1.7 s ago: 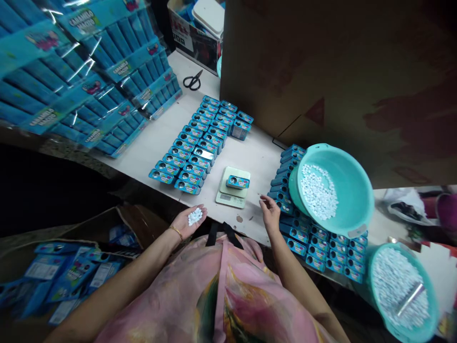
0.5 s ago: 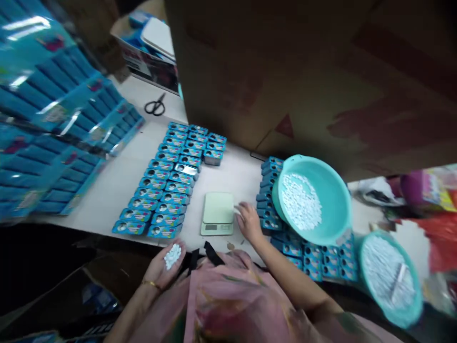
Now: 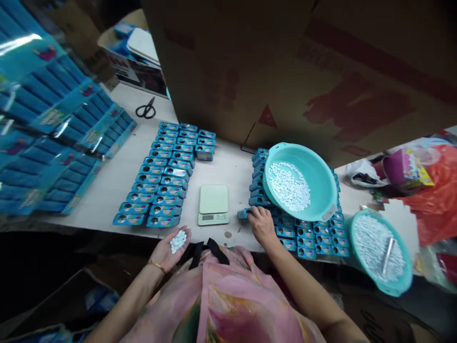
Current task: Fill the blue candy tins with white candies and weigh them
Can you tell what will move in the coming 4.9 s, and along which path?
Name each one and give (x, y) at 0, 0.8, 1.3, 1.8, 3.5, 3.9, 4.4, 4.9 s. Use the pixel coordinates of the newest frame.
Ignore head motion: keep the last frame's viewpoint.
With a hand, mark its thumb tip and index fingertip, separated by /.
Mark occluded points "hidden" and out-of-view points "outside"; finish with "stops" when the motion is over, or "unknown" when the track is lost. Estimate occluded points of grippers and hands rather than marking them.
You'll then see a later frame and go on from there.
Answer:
blue candy tin: (246, 213) (213, 204) (213, 206) (213, 205) hidden (212, 208) (211, 211) (215, 209)
handful of white candies: (179, 241) (165, 255) (163, 260) (167, 257) hidden hidden (199, 212) (198, 215)
left hand: (179, 233)/(183, 227) (165, 246)/(168, 240) (163, 250)/(167, 243) (166, 248)/(169, 242) (260, 163)/(269, 167) (191, 200)/(199, 196) (198, 202)/(203, 200) (196, 207)/(201, 203)
right hand: (250, 218)/(246, 217) (235, 204)/(230, 199) (227, 201)/(221, 196) (223, 200)/(218, 196) unknown

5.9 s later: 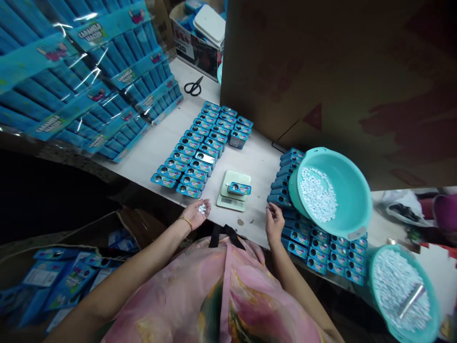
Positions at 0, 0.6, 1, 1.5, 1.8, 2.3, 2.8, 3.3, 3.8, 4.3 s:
blue candy tin: (239, 189) (239, 189) (239, 189) (239, 188) (239, 186) (238, 190) (238, 188) (238, 188) (238, 188) (236, 149)
handful of white candies: (202, 209) (200, 212) (206, 206) (214, 198) (219, 193) (219, 193) (207, 214) (214, 229) (214, 226) (198, 216)
left hand: (205, 201)/(207, 199) (203, 207)/(205, 202) (216, 197)/(216, 197) (228, 183)/(227, 181) (221, 186)/(222, 187) (221, 183)/(222, 186) (210, 208)/(214, 204) (220, 226)/(227, 219) (221, 223)/(227, 217) (201, 213)/(204, 206)
right hand: (269, 210)/(270, 203) (262, 204)/(264, 197) (263, 204)/(263, 199) (247, 197)/(250, 183) (246, 192)/(244, 183) (245, 195)/(244, 185) (250, 204)/(249, 194) (223, 228)/(219, 222) (225, 224)/(220, 218) (241, 155)/(241, 145)

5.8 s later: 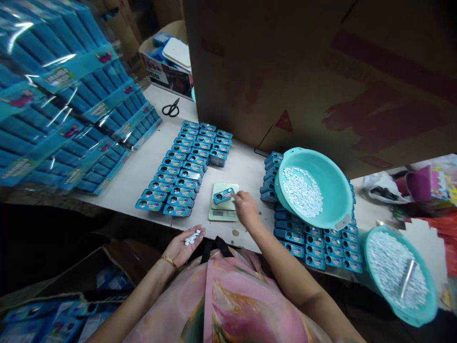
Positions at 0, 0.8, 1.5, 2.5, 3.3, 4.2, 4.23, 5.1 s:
handful of white candies: (192, 237) (194, 237) (208, 231) (205, 243) (204, 243) (202, 250) stops
left hand: (194, 233)/(199, 225) (195, 233)/(200, 226) (213, 224)/(218, 215) (208, 246)/(214, 230) (208, 246)/(214, 231) (209, 249)/(217, 235) stops
right hand: (235, 201)/(231, 195) (252, 204)/(247, 202) (217, 224)/(216, 223) (209, 245)/(205, 242) (211, 245)/(206, 239) (213, 249)/(211, 246) (214, 247)/(212, 244) (211, 247)/(208, 242)

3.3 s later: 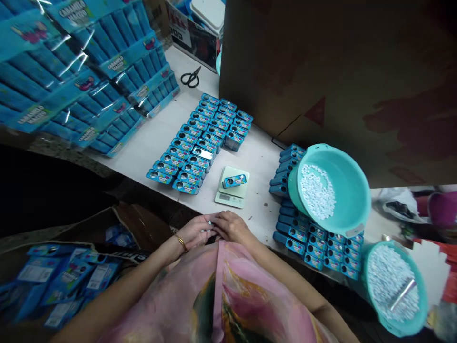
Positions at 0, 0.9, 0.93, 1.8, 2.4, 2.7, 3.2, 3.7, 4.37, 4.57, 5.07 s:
blue candy tin: (234, 181) (234, 181) (234, 181) (234, 181) (234, 180) (232, 181) (229, 149) stops
teal plastic basin of candies: (333, 190) (333, 190) (333, 190) (333, 190) (333, 190) (333, 190) (333, 190) (337, 186) (329, 186) (314, 178) (225, 109)
handful of white candies: (210, 224) (207, 229) (207, 229) (210, 228) (206, 222) (203, 219) (198, 217) (198, 210) (228, 221) (238, 231) (189, 238)
left hand: (214, 228)/(221, 214) (215, 231)/(224, 219) (215, 230)/(224, 218) (217, 229)/(225, 219) (211, 223)/(218, 213) (209, 218)/(215, 209) (206, 215)/(210, 206) (204, 206)/(208, 200) (236, 216)/(238, 214) (245, 222)/(246, 222) (196, 225)/(199, 222)
right hand: (217, 227)/(212, 220) (218, 231)/(216, 227) (219, 229)/(217, 225) (216, 228)/(213, 223) (245, 185)/(242, 178) (239, 188)/(235, 177) (235, 153)/(235, 144) (300, 206)/(299, 201) (330, 218)/(330, 214) (323, 209)/(322, 204) (243, 131)/(241, 131)

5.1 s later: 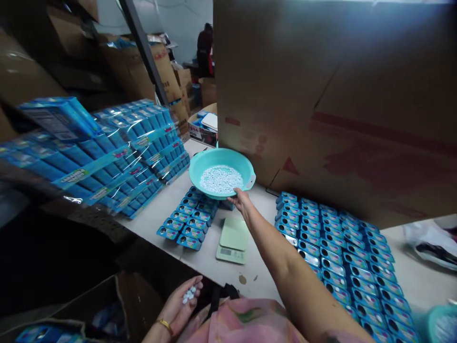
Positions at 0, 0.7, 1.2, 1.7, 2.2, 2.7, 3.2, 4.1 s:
blue candy tin: hidden (285, 235) (236, 232) (237, 230) (237, 230) (237, 231) (235, 230) (229, 240)
handful of white candies: (190, 294) (201, 266) (207, 276) (216, 277) (217, 283) (211, 256) (217, 250) (215, 245)
left hand: (198, 278)/(201, 275) (207, 258)/(211, 257) (212, 266)/(215, 265) (222, 263)/(225, 265) (224, 267)/(228, 268) (213, 248)/(217, 246) (218, 240)/(223, 239) (214, 236)/(218, 234)
right hand: (235, 186)/(235, 185) (286, 238)/(284, 236) (239, 235)/(235, 234) (222, 278)/(218, 274) (221, 285)/(215, 280) (244, 234)/(246, 221) (239, 235)/(238, 223) (237, 247)/(231, 233)

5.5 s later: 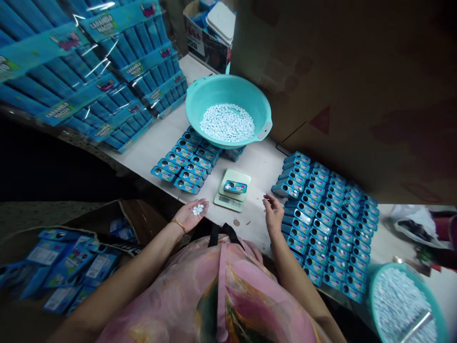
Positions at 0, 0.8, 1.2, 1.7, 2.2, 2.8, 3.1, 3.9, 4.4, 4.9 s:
blue candy tin: (236, 187) (236, 179) (225, 160) (227, 156) stops
blue candy tin: (285, 191) (285, 191) (285, 191) (284, 188) (271, 188) (254, 191) (254, 191) (237, 191) (240, 193) (248, 196)
handful of white candies: (198, 210) hidden hidden (201, 213) (210, 216) (213, 206) (212, 204) (224, 192) (227, 192) (232, 193)
small digital scale: (233, 191) (236, 196) (247, 194) stops
left hand: (198, 202)/(202, 198) (228, 192)/(231, 188) (200, 202)/(201, 200) (210, 208)/(212, 205) (218, 209)/(220, 206) (218, 201)/(221, 198) (216, 200)/(219, 197) (228, 182)/(233, 182) (230, 184)/(234, 183) (233, 186)/(237, 185)
right hand: (267, 201)/(267, 195) (241, 185)/(241, 174) (234, 164)/(233, 156) (282, 189)/(282, 185) (274, 193)/(270, 191) (274, 197)/(271, 191) (271, 195)/(268, 188) (246, 196)/(241, 184) (250, 199)/(245, 186) (256, 202)/(251, 190)

